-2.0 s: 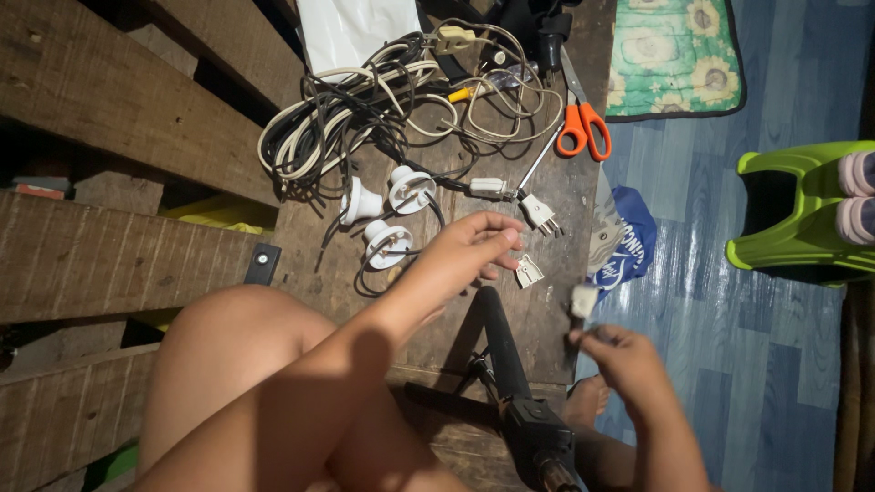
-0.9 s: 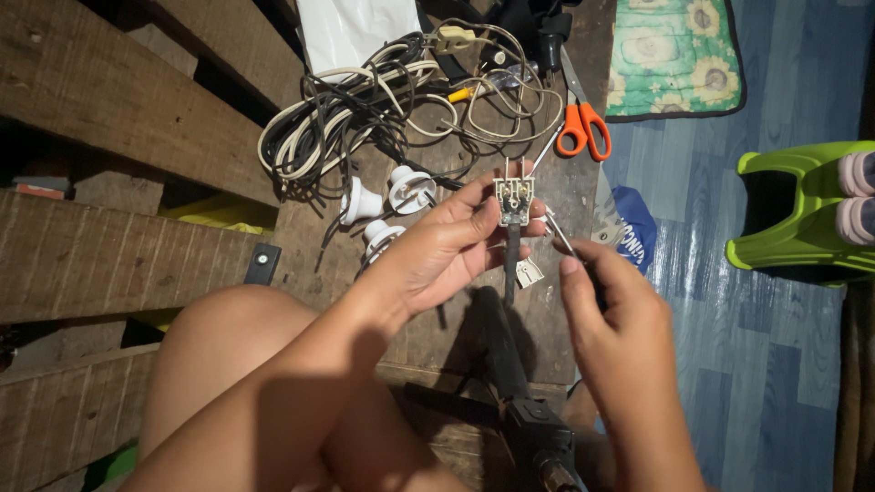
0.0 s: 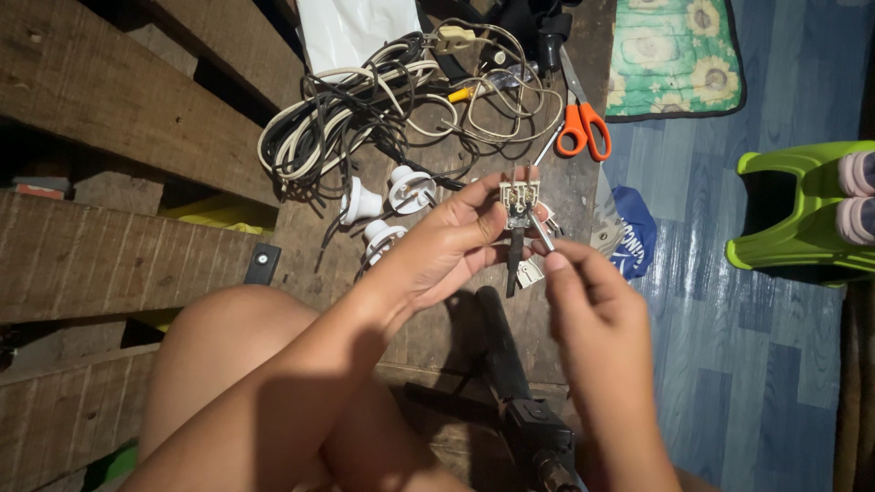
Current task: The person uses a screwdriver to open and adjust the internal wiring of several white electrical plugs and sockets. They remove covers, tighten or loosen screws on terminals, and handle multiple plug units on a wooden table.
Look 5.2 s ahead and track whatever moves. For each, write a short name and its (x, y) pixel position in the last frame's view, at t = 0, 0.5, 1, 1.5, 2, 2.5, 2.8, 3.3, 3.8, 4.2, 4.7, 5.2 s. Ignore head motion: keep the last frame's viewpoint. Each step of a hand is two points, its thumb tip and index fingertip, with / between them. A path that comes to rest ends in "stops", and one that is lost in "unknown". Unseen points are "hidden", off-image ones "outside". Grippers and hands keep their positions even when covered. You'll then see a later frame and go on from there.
opened white plug with black cord stub: (520, 204) (520, 205) (585, 244) (560, 273) (581, 264) (554, 271) (567, 275) (569, 269) (535, 265) (533, 252) (594, 197) (650, 208)
black-handled screwdriver: (550, 245) hidden hidden hidden (587, 317) (590, 323) (589, 324) (588, 326) (565, 315) (566, 307) (643, 291) (790, 348)
small white plug cover: (530, 272) (530, 272) (530, 272) (530, 272) (393, 298) (439, 360) (436, 381) stops
left hand: (502, 209)/(530, 176) (503, 210)/(528, 177) (509, 221)/(521, 197) (498, 203)/(514, 190) (485, 205)/(502, 195) (472, 219)/(483, 217) (466, 276)/(468, 269) (423, 342)/(409, 331) (445, 358)/(436, 348) (448, 367)/(439, 359) (449, 369)/(440, 364) (443, 371)/(437, 366)
right hand: (552, 257)/(541, 249) (555, 266)/(538, 266) (612, 294)/(612, 287) (579, 318)/(574, 335) (588, 316)/(585, 326) (573, 326)/(567, 337) (578, 329)/(569, 344) (571, 329)/(564, 334) (548, 325)/(545, 329) (548, 312)/(546, 319) (611, 292)/(607, 301) (694, 373)/(719, 344)

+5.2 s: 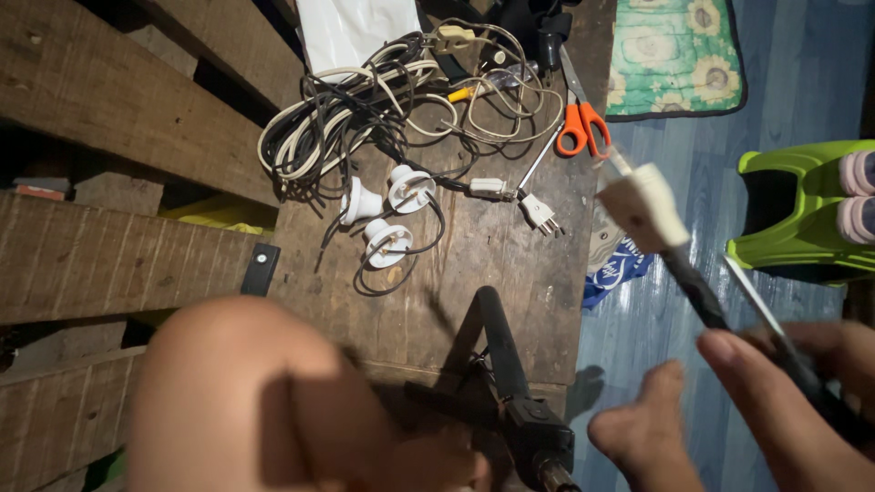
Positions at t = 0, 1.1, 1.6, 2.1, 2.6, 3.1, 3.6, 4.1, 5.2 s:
opened white plug with black cord stub: (645, 209) (540, 226) (592, 243) (535, 233) (555, 241) (537, 258) (514, 245) (525, 241) (543, 240)
black-handled screwdriver: (785, 348) (657, 335) (717, 363) (658, 329) (642, 352) (620, 278) (622, 308) (579, 307) (591, 284)
left hand: (441, 372)/(434, 367) (378, 379)/(364, 379) (400, 408)/(390, 404) (510, 277)/(540, 266) (528, 260)/(536, 246) (514, 245)/(560, 244) (491, 250)/(532, 248) (499, 248)/(543, 246) (511, 274)/(548, 261)
right hand: (689, 373)/(715, 344) (623, 339)/(623, 352) (674, 378)/(669, 381) (627, 340)/(619, 348) (624, 361)/(635, 345) (637, 318)/(626, 260) (618, 330)/(608, 290) (593, 345)/(587, 297) (620, 322)/(623, 285)

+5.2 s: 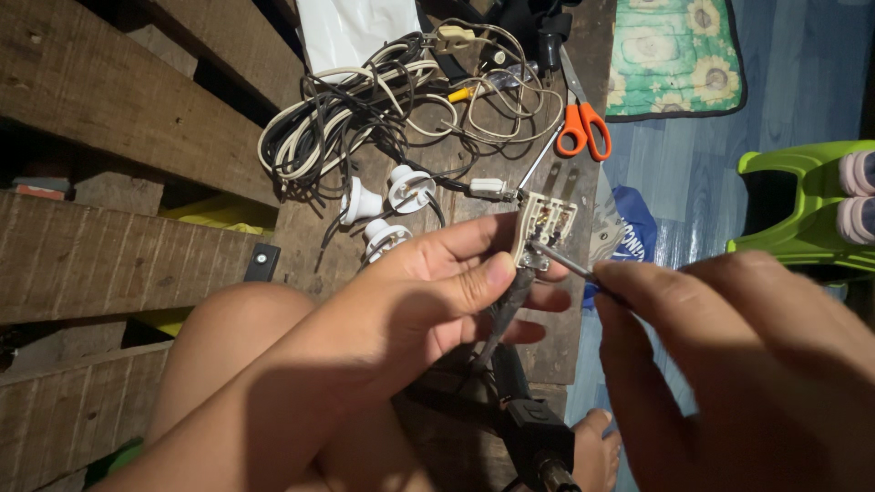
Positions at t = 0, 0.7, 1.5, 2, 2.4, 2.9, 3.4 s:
opened white plug with black cord stub: (543, 234) (519, 248) (519, 234) (527, 242) (531, 226) (524, 213) (529, 205)
black-handled screwdriver: (591, 277) (601, 273) (613, 313) (574, 299) (579, 278) (564, 259) (604, 272)
left hand: (511, 267)/(548, 255) (485, 275)/(528, 264) (500, 268)/(542, 239) (504, 271)/(535, 224) (509, 256)/(545, 240) (501, 244)/(540, 241) (501, 238)/(542, 225)
right hand: (620, 316)/(623, 278) (634, 295)/(614, 292) (609, 326)/(601, 301) (605, 321)/(598, 335) (596, 299)/(613, 290) (612, 344)/(600, 264) (603, 288)/(623, 269)

